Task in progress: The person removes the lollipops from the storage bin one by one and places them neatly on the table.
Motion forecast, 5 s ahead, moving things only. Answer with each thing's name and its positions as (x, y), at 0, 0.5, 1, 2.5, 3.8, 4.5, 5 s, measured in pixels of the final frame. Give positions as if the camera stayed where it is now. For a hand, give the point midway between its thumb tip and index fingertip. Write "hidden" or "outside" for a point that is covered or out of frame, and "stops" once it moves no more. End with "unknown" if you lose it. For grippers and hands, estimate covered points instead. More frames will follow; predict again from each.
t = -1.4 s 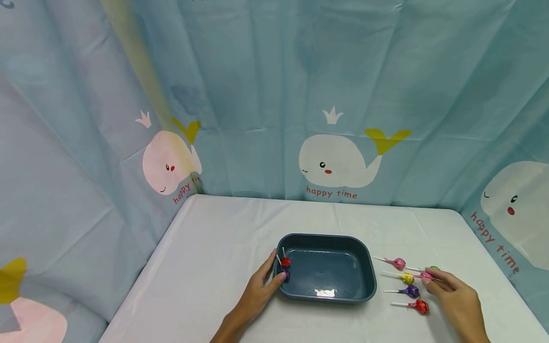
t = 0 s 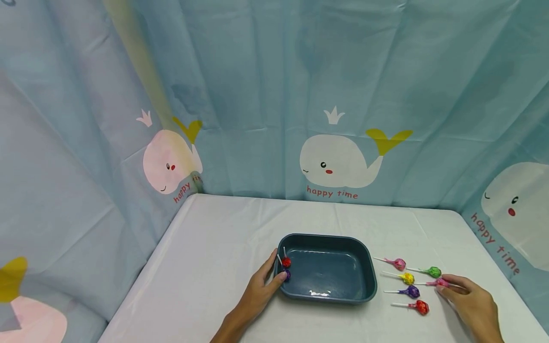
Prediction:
right hand: (442, 288) (443, 282) (430, 269) (361, 253) (313, 256) (295, 258) (287, 259)

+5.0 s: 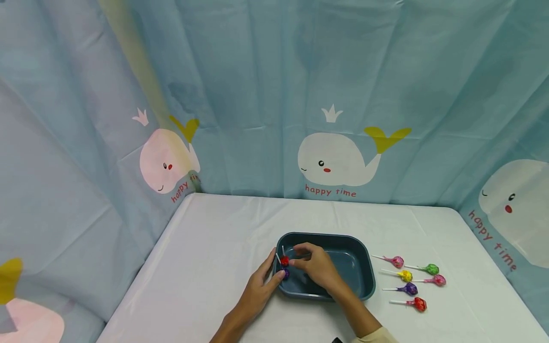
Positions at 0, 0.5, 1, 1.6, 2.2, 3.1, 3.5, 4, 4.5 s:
red lollipop: (284, 260) (284, 260) (284, 260) (285, 261) (290, 259) (307, 257) (316, 258) (330, 260) (340, 260)
right hand: (285, 258) (281, 258) (280, 260) (279, 262) (283, 264) (300, 260) (309, 260) (323, 260) (334, 260)

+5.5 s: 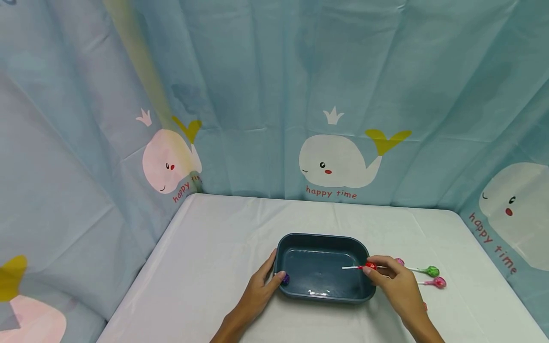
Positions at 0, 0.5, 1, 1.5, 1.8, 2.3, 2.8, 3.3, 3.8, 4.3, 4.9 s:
red lollipop: (368, 267) (383, 271) (398, 275) (411, 279) (419, 282) (434, 285) (442, 290) (445, 295) stops
right hand: (361, 264) (376, 268) (393, 273) (407, 277) (416, 281) (434, 287) (443, 295) (447, 304) (447, 302) (450, 292) (430, 275)

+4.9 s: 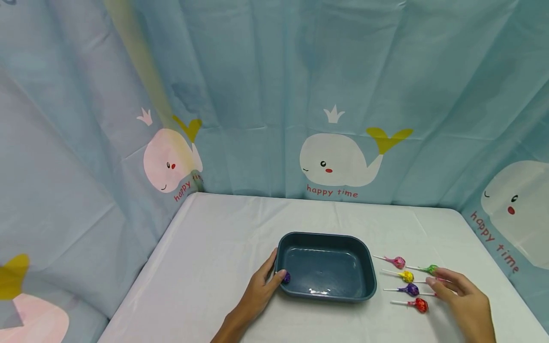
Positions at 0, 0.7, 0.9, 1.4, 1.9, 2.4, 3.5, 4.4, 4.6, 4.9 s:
right hand: (431, 274) (400, 265) (393, 263) (378, 260) (360, 259) (344, 259) (304, 262) (284, 269) (282, 272) (279, 274)

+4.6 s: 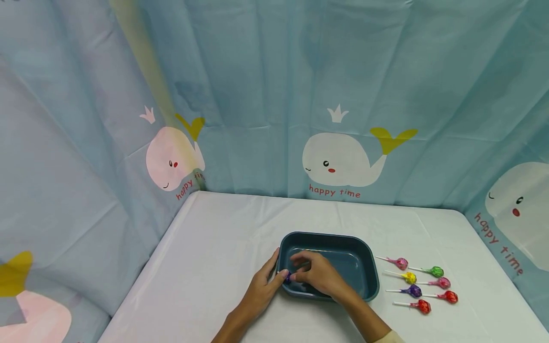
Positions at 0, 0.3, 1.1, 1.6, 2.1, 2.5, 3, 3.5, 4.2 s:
purple lollipop: (288, 277) (288, 277) (290, 276) (298, 268) (313, 264) (329, 264) (348, 266) (372, 269) (403, 278)
right hand: (284, 272) (281, 274) (279, 283) (290, 273) (305, 267) (321, 264) (340, 264) (366, 265) (400, 273)

